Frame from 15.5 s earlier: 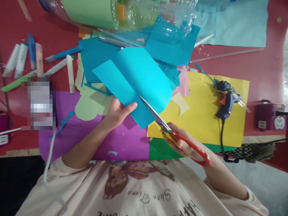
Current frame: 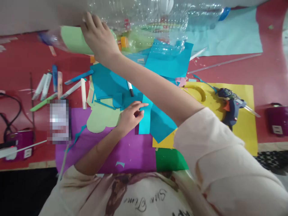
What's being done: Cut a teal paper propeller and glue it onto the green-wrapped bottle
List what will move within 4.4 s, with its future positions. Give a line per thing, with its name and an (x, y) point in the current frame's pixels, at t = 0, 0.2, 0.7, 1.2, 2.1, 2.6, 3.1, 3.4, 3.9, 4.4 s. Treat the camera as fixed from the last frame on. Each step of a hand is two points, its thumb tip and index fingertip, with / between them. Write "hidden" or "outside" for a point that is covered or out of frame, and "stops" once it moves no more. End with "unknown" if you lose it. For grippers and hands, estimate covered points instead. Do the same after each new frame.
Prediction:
teal paper strip: (145, 115) (145, 118) (140, 109) (141, 111) (142, 127) (142, 117) (142, 117) (142, 117) (144, 114) (155, 95)
green-wrapped plastic bottle: (74, 39) (98, 68) (191, 121) (182, 110) (176, 127) (180, 122) (177, 120) stops
left hand: (142, 111)/(147, 106) (142, 111)/(147, 105) (137, 112)/(139, 96) (137, 114)/(140, 99) (141, 114)/(138, 120) (133, 105)/(134, 95) (130, 104)/(130, 97) (128, 102)/(133, 97) (136, 97)/(143, 95) (156, 92)/(161, 96)
right hand: (94, 41)/(86, 25) (129, 83)/(122, 62) (195, 130)/(200, 108) (177, 116)/(179, 100) (171, 133)/(171, 117) (176, 128)/(178, 113) (172, 126)/(176, 111) stops

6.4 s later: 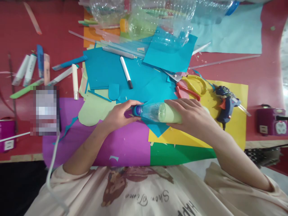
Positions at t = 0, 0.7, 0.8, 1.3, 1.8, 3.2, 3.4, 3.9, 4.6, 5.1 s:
teal paper strip: (134, 110) (140, 114) (140, 114) (141, 113) (140, 113) (141, 113) (141, 113) (140, 115) stops
left hand: (144, 119)/(142, 106) (144, 122)/(146, 108) (144, 122)/(145, 108) (143, 121)/(144, 104) (144, 121)/(144, 107) (146, 121)/(145, 107) (147, 122)/(145, 108) (144, 121)/(145, 107) (138, 121)/(138, 109) (136, 117)/(138, 107)
right hand: (166, 119)/(163, 103) (156, 122)/(158, 105) (153, 123)/(156, 104) (149, 122)/(152, 97) (150, 122)/(152, 101) (150, 122)/(152, 105) stops

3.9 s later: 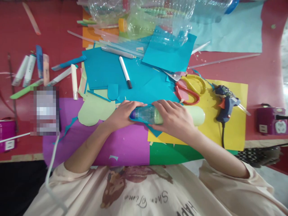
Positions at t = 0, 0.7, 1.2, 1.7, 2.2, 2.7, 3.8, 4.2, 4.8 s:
left hand: (143, 121)/(145, 107) (137, 121)/(138, 109) (135, 117)/(137, 107) (136, 118)/(138, 107) (135, 118)/(138, 107) (134, 116)/(136, 108) (132, 115)/(136, 108) (140, 119)/(142, 106) (142, 119)/(146, 105)

